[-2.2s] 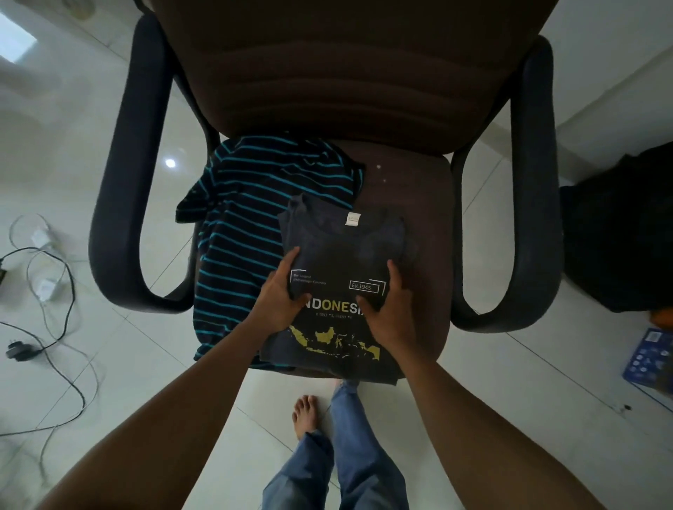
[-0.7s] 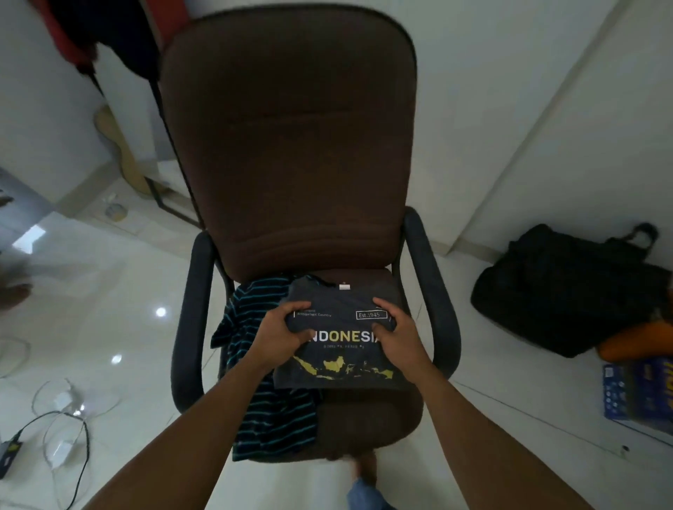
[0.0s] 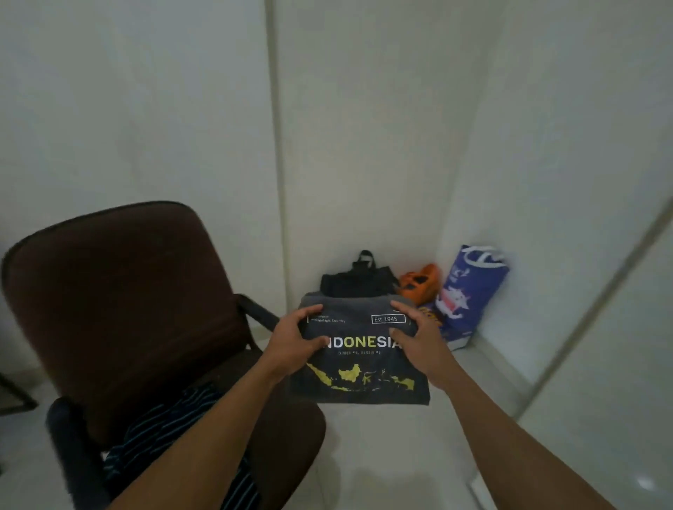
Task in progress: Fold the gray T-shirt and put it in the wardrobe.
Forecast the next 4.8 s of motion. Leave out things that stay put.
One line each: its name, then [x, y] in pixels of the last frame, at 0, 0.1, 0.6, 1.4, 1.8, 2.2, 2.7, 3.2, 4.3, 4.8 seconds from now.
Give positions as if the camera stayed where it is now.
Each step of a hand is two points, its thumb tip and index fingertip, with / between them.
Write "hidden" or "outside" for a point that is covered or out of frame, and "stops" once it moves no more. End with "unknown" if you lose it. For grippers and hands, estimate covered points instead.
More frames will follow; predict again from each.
gray Indonesia T-shirt: [357, 349] [412, 360] outside hidden hidden hidden hidden hidden hidden hidden
left hand: [330, 340]/[322, 305] [381, 345]/[375, 306] outside unknown
right hand: [390, 330]/[390, 302] [449, 343]/[451, 312] outside unknown

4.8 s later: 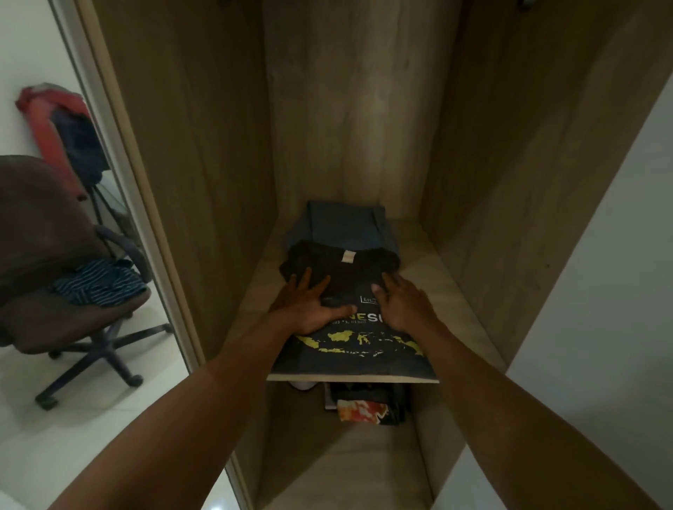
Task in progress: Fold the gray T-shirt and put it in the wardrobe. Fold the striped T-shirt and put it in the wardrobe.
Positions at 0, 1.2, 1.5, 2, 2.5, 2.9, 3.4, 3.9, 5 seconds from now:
gray Indonesia T-shirt: [352, 313] [356, 326] [356, 326] hidden hidden hidden hidden hidden hidden
left hand: [355, 309]/[329, 275] [296, 398]/[271, 320] outside unknown
right hand: [373, 283]/[384, 271] [321, 339]/[339, 300] outside/[50, 498] unknown

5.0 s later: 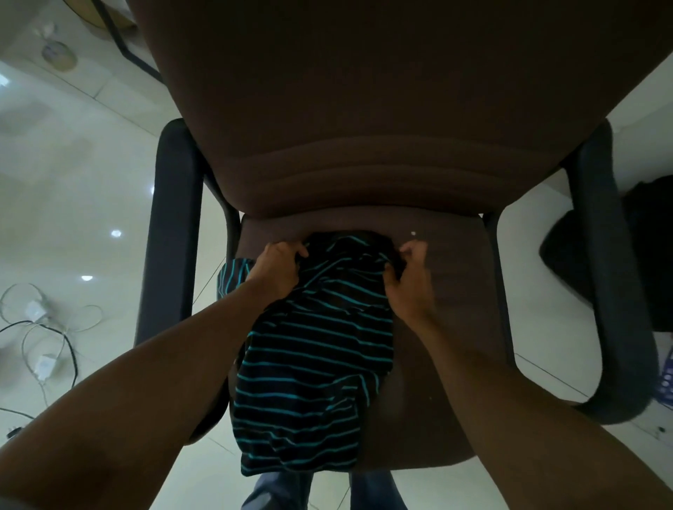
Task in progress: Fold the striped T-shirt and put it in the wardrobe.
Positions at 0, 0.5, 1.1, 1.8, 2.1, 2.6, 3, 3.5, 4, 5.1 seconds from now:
black and teal striped T-shirt: [316, 352] [313, 373] hidden hidden hidden hidden hidden hidden hidden hidden
left hand: [291, 265]/[306, 254] [275, 262]/[296, 252] unknown
right hand: [389, 264]/[397, 254] [410, 271]/[397, 264] unknown

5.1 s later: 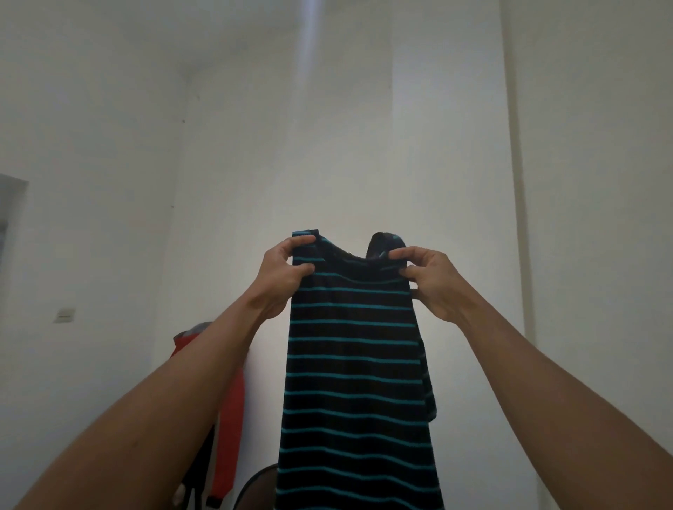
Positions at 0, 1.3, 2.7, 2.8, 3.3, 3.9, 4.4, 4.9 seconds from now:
black and teal striped T-shirt: [355, 384] [365, 495] outside outside outside outside outside outside
left hand: [314, 265]/[316, 240] [329, 370]/[325, 333] outside outside outside outside outside outside
right hand: [401, 268]/[387, 258] [384, 371]/[383, 342] outside outside outside outside outside outside

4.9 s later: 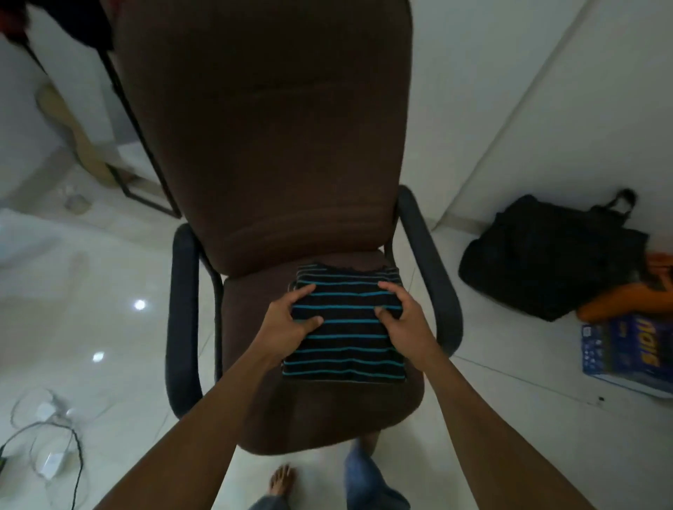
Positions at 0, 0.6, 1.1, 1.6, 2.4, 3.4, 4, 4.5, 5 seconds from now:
black and teal striped T-shirt: [345, 326] outside hidden hidden hidden hidden hidden hidden hidden
left hand: [322, 318]/[316, 283] outside unknown
right hand: [374, 306]/[374, 283] outside unknown

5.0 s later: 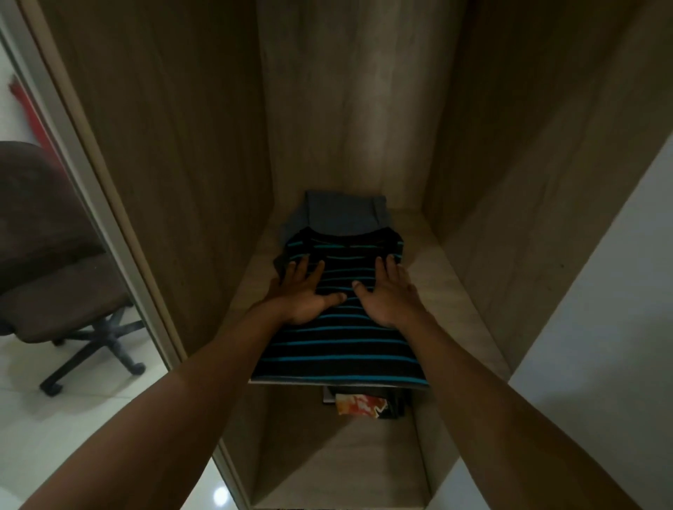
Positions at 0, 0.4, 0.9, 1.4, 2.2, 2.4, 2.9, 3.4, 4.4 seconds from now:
black and teal striped T-shirt: [343, 313] [349, 329] [349, 329] [349, 329] [349, 329] [349, 329] hidden hidden hidden
white wardrobe door: [610, 347] [610, 347] [610, 347] [610, 347] outside [628, 217] [427, 150] [416, 143] [442, 160]
left hand: [347, 294]/[321, 259] [345, 288]/[317, 250] outside/[206, 353] unknown
right hand: [353, 281]/[380, 256] [357, 259]/[379, 237] [323, 448]/[381, 339] unknown

